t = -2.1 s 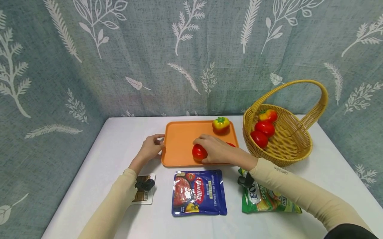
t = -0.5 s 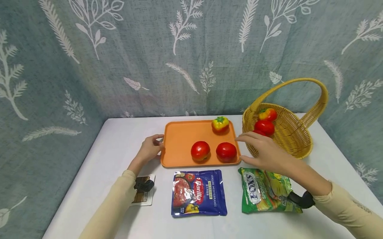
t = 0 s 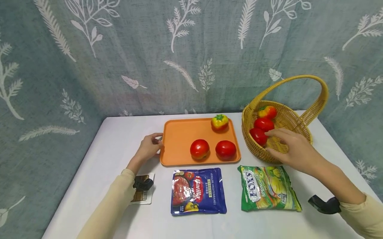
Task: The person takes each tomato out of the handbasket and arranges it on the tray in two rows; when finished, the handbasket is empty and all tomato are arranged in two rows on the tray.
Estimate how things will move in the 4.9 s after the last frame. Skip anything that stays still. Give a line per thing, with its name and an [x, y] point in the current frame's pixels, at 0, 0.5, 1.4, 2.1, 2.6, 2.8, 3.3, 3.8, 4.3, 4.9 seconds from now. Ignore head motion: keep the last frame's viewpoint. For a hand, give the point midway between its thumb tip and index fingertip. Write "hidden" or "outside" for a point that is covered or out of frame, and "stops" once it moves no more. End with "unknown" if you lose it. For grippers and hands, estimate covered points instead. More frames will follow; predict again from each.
red oval tomato: [258, 136] [258, 136] [258, 136] [258, 136] [259, 136] [263, 134] [270, 133] [271, 135] [268, 135] [262, 139]
right hand: [260, 143] [264, 137] [255, 137] [252, 136] [252, 136] [256, 134] [263, 132] [264, 135] [261, 136] [255, 139]

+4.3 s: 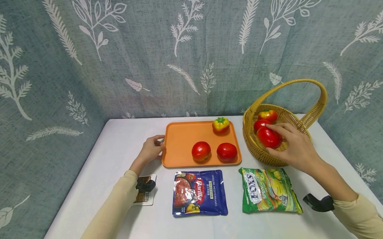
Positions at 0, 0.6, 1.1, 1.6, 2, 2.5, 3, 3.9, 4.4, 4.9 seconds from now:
red oval tomato: [269, 137] [263, 140] [252, 139] [238, 137] [233, 135] [223, 131] [219, 125] [206, 122] [200, 121] [198, 124]
right hand: [262, 138] [256, 141] [244, 141] [231, 140] [225, 137] [216, 132] [210, 125] [198, 122] [193, 122] [192, 125]

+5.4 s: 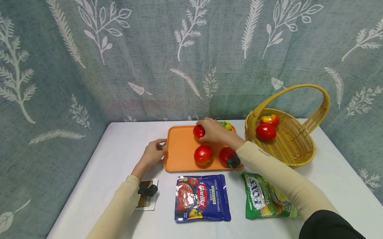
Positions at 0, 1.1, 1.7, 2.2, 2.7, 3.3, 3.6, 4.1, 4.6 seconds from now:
right hand: [193, 132] [192, 132] [200, 134] [210, 140] [225, 146] [248, 139] [261, 134] [266, 125] [260, 121]

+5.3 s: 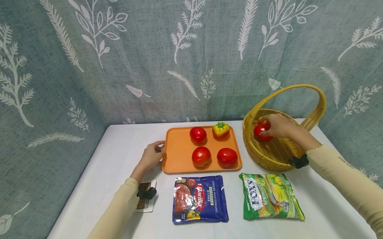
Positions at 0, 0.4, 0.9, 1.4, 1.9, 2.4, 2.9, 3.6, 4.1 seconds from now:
red oval tomato: [263, 133] [261, 133] [260, 133] [261, 130] [266, 130] [270, 135] [269, 139] [261, 142] [246, 145]
right hand: [254, 128] [253, 132] [254, 135] [254, 131] [259, 130] [263, 136] [263, 139] [254, 142] [240, 145]

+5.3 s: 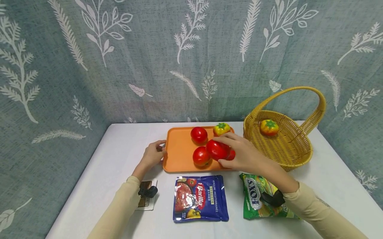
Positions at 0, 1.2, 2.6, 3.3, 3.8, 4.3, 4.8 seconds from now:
red oval tomato: [218, 149] [188, 153] [176, 156] [178, 155] stops
right hand: [211, 150] [181, 153] [170, 156] [171, 154] [174, 151] [182, 150] [193, 152]

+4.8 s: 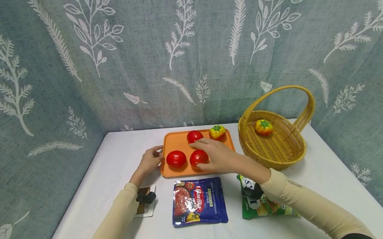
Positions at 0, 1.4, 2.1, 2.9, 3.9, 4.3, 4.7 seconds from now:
right hand: [188, 155] [236, 144] [253, 129] [254, 122] stops

